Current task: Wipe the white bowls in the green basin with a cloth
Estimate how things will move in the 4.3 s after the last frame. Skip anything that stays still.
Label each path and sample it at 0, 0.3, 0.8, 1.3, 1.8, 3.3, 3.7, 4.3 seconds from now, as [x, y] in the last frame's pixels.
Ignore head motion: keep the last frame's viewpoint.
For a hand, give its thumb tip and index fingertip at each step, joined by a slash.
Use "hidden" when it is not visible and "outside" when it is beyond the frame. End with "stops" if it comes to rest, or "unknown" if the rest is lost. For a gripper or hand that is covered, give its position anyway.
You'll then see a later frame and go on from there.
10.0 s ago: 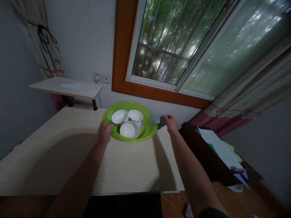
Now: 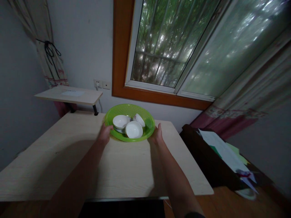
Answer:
right hand: [158, 123]/[149, 121] [157, 128]/[150, 125] [157, 132]/[151, 130] [156, 130]/[150, 127] [159, 126]/[149, 124] [157, 130]/[151, 128] [159, 131]/[153, 128] [157, 132]/[150, 130]

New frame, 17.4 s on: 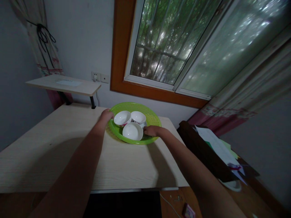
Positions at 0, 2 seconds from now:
gray-blue cloth: [146, 132] [153, 122]
right hand: [144, 132]/[143, 132] [150, 128]/[152, 129]

